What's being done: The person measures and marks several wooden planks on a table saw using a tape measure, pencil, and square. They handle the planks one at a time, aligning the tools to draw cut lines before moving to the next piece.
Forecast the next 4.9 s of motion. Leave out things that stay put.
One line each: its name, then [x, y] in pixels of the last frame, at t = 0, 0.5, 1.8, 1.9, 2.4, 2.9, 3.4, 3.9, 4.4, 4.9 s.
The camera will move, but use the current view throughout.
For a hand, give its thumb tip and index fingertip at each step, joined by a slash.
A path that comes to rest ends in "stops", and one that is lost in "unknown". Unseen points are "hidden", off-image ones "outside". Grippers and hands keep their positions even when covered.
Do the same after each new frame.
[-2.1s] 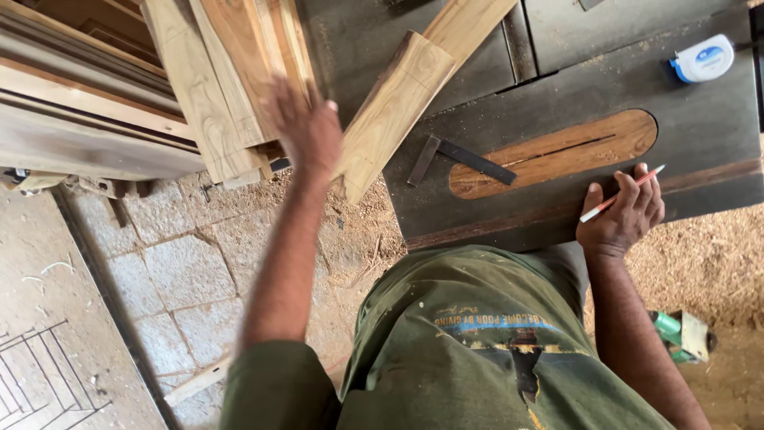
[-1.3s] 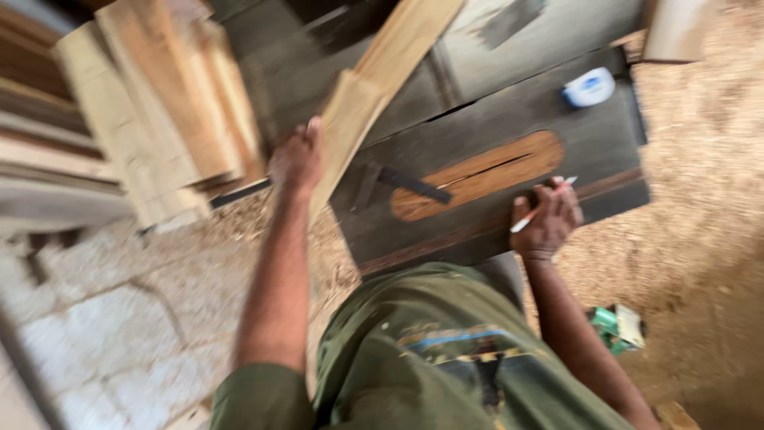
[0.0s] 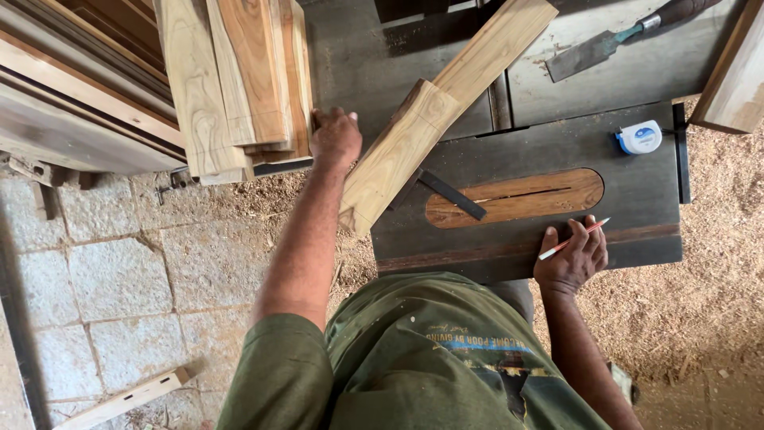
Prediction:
red and white pencil: [574, 238] [573, 239] [573, 238] [576, 237] [574, 235] [576, 236] [573, 240] [568, 244] [719, 173] [703, 233]
narrow wooden plank with dark-streaked edge: [735, 74] [735, 74] [735, 74] [735, 74] [735, 74] [735, 74] [735, 74] [735, 74] [735, 74] outside
short wide notched plank: [395, 156] [395, 156] [395, 156] [395, 156] [395, 156] [395, 156] [409, 144] [399, 123] [392, 121] [384, 131]
long wide pale plank: [489, 54] [489, 54] [489, 54] [489, 54] [489, 54] [489, 54] [498, 49] [507, 47] [524, 42] [539, 41]
left hand: [355, 107]/[337, 105] [353, 113]/[328, 107] [327, 96]/[300, 89] [314, 105]/[262, 81] [309, 117]/[240, 80] [350, 131]/[295, 86] [416, 184]/[382, 128] [403, 161]/[382, 94] [433, 156]/[408, 102] [505, 209]/[493, 181]
right hand: [548, 228]/[572, 219] [548, 228]/[571, 219] [551, 227]/[575, 216] [551, 226]/[575, 216] [549, 226]/[574, 214] [550, 226]/[576, 214] [550, 229]/[573, 219] [547, 237]/[572, 223] [713, 140]/[756, 135] [720, 106]/outside

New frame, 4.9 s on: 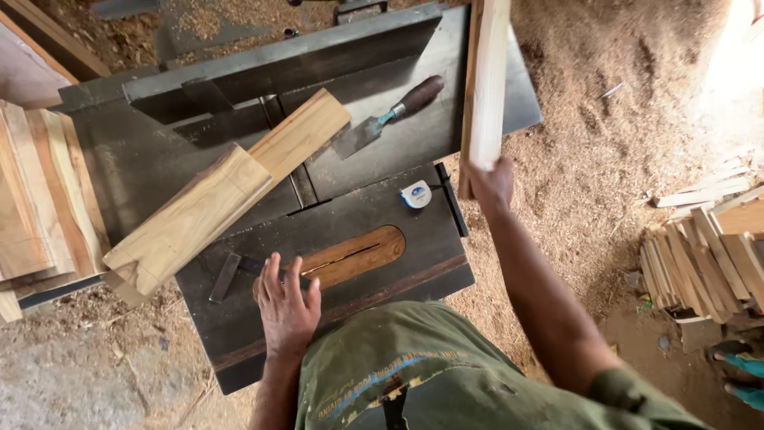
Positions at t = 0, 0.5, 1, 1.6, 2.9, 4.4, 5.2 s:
red and white pencil: [473, 262] [472, 321] [468, 296] [459, 305] [488, 269] [492, 273] [483, 268]
narrow wooden plank with dark-streaked edge: [486, 78] [338, 224] [279, 331] [319, 327] [335, 324] stops
left hand: [315, 283]/[296, 260] [331, 243]/[320, 226] [213, 344]/[247, 304] [279, 334]/[285, 320] [288, 329]/[296, 340] [339, 341]/[316, 314] [335, 331]/[321, 310]
right hand: [460, 164]/[495, 163] [449, 325]/[469, 272] [443, 310]/[453, 284] [441, 295]/[459, 267] [467, 264]/[466, 258] [474, 260]/[475, 263] [469, 253]/[470, 265]

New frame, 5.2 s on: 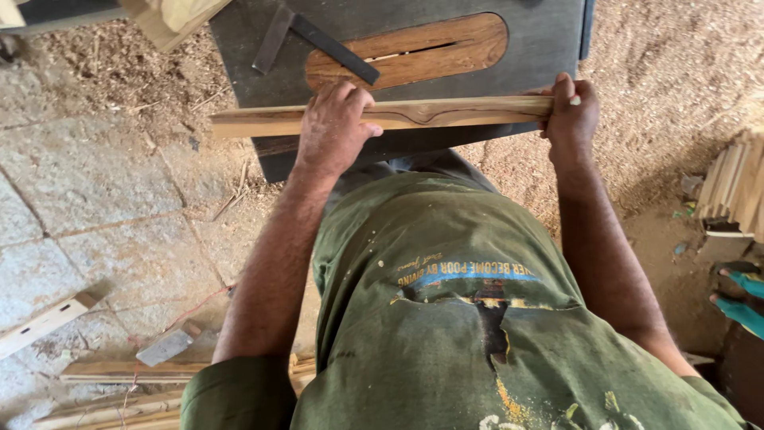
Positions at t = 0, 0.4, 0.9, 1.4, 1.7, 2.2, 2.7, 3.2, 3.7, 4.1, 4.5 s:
red and white pencil: [574, 98] [600, 122] [570, 159] [557, 167] [552, 163] [558, 141] [561, 139] [585, 144] [593, 137] [597, 125] [594, 99]
narrow wooden plank with dark-streaked edge: [388, 116] [391, 113] [385, 125] [379, 139] [372, 137] [389, 131] [376, 139] [386, 131] [393, 132] [401, 120] [417, 105]
left hand: [382, 135]/[370, 107] [381, 134]/[367, 103] [374, 156]/[364, 136] [368, 168]/[361, 167] [363, 163]/[359, 164] [367, 154]/[350, 147] [234, 123]/[219, 136] [154, 157]/[194, 151] [161, 151]/[203, 149] [228, 137]/[221, 120] [243, 137]/[243, 122]
right hand: [564, 74]/[557, 92] [597, 93]/[571, 94] [551, 138]/[553, 133] [534, 156]/[543, 145] [528, 156]/[539, 142] [530, 139]/[533, 126] [539, 130]/[547, 113] [549, 142]/[573, 121] [552, 135]/[582, 119] [573, 118]/[586, 105] [580, 82]/[584, 78]

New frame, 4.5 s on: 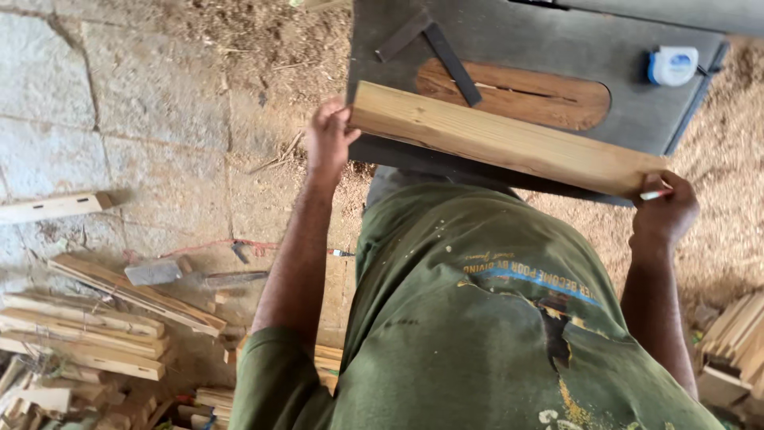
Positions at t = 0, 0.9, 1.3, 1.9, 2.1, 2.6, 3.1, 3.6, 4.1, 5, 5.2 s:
red and white pencil: [657, 193] [592, 161] [655, 132] [654, 86] [632, 105] [497, 163] [542, 171] [670, 182] [627, 171] [545, 149] [520, 146]
blue and white tape measure: [673, 66] [673, 66] [673, 66] [644, 81] [587, 97] [489, 160] [528, 174] [648, 189] [635, 186] [591, 173] [576, 170]
narrow wooden plank with dark-streaked edge: [507, 140] [489, 138] [476, 147] stops
left hand: [338, 110]/[341, 98] [357, 123]/[354, 129] [330, 121]/[342, 124] [384, 132]/[379, 129] [441, 133]/[441, 129] [473, 157]/[434, 112] [424, 126]/[420, 132] [323, 90]/[318, 86] [334, 87]/[321, 75] [508, 200]/[527, 181] [507, 199]/[524, 188]
right hand: [649, 174]/[653, 171] [557, 186]/[586, 145] [621, 132]/[656, 92] [693, 35]/[661, 36] [595, 88]/[595, 74] [484, 174]/[490, 145] [517, 180]/[533, 165] [633, 194]/[653, 180] [620, 191]/[639, 173] [540, 136]/[522, 133] [485, 140]/[485, 137]

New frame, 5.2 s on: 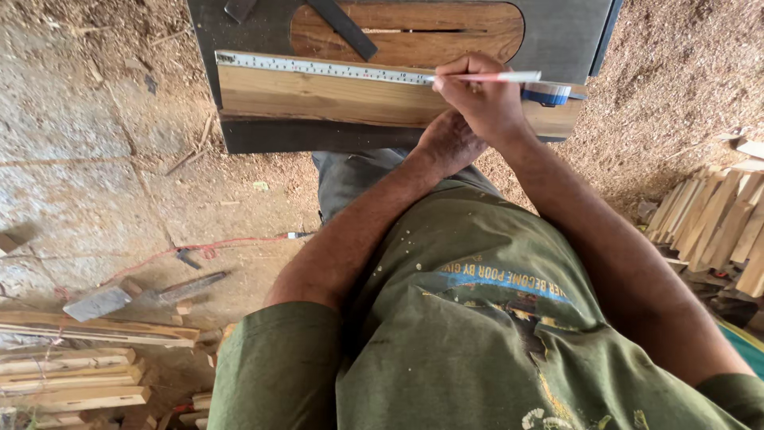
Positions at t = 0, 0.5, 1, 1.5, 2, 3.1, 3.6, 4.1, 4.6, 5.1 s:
red and white pencil: [483, 78] [473, 70] [472, 72] [542, 94] [570, 55] [486, 147] [468, 142] [465, 139] [466, 136] [468, 172]
blue and white tape measure: [546, 93] [545, 94] [546, 94] [532, 89] [561, 34] [591, 39] stops
dark metal try square: [332, 17] [332, 17] [332, 17] [332, 17] [332, 17] [443, 94] [449, 105] stops
left hand: [476, 141]/[492, 124] [483, 138]/[507, 110] [476, 141]/[501, 117] [491, 132]/[511, 99] outside [430, 83]/[429, 52] [437, 87]/[423, 67] [437, 88]/[421, 68] [439, 88]/[427, 67] [442, 91]/[430, 69]
right hand: [442, 80]/[441, 76] [433, 72]/[439, 70] [435, 72]/[439, 70] [517, 98]/[526, 68] [539, 45]/[559, 28] [473, 129]/[474, 123] [453, 124]/[462, 116] [450, 125]/[460, 112] [450, 122]/[463, 109] [452, 151]/[455, 143]

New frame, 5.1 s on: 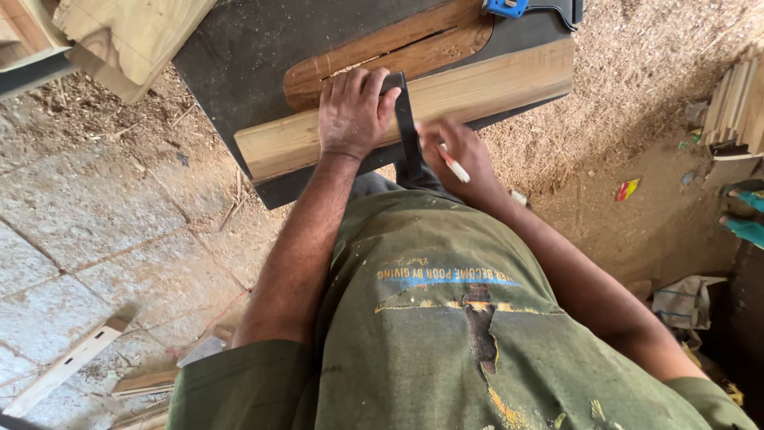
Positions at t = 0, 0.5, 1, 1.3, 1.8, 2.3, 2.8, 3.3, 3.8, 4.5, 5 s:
red and white pencil: [445, 155] [432, 118] [464, 142] [504, 46] outside outside outside outside outside hidden hidden
blue and white tape measure: [506, 7] [506, 7] [506, 7] [506, 7] outside outside outside outside outside outside hidden
dark metal try square: [403, 106] [402, 103] [375, 89] [272, 23] [277, 26] [277, 26] [277, 26] [277, 26] [277, 26] hidden hidden
left hand: [398, 90]/[382, 74] [395, 87]/[378, 69] [351, 61]/[338, 52] [244, 28]/[211, 15] [314, 144]/[299, 127] [316, 126]/[299, 109] [348, 157]/[304, 98] [318, 153]/[285, 99] [380, 181]/[375, 153] [468, 258]/[454, 232] [467, 280]/[461, 244]
right hand: [425, 142]/[426, 132] [414, 110]/[418, 96] [445, 137]/[447, 124] [493, 58]/[491, 49] [445, 16]/outside outside [530, 36]/[551, 4] [428, 283]/[440, 279] [474, 268]/[473, 264] [483, 301]/[477, 297] [510, 289]/[503, 289]

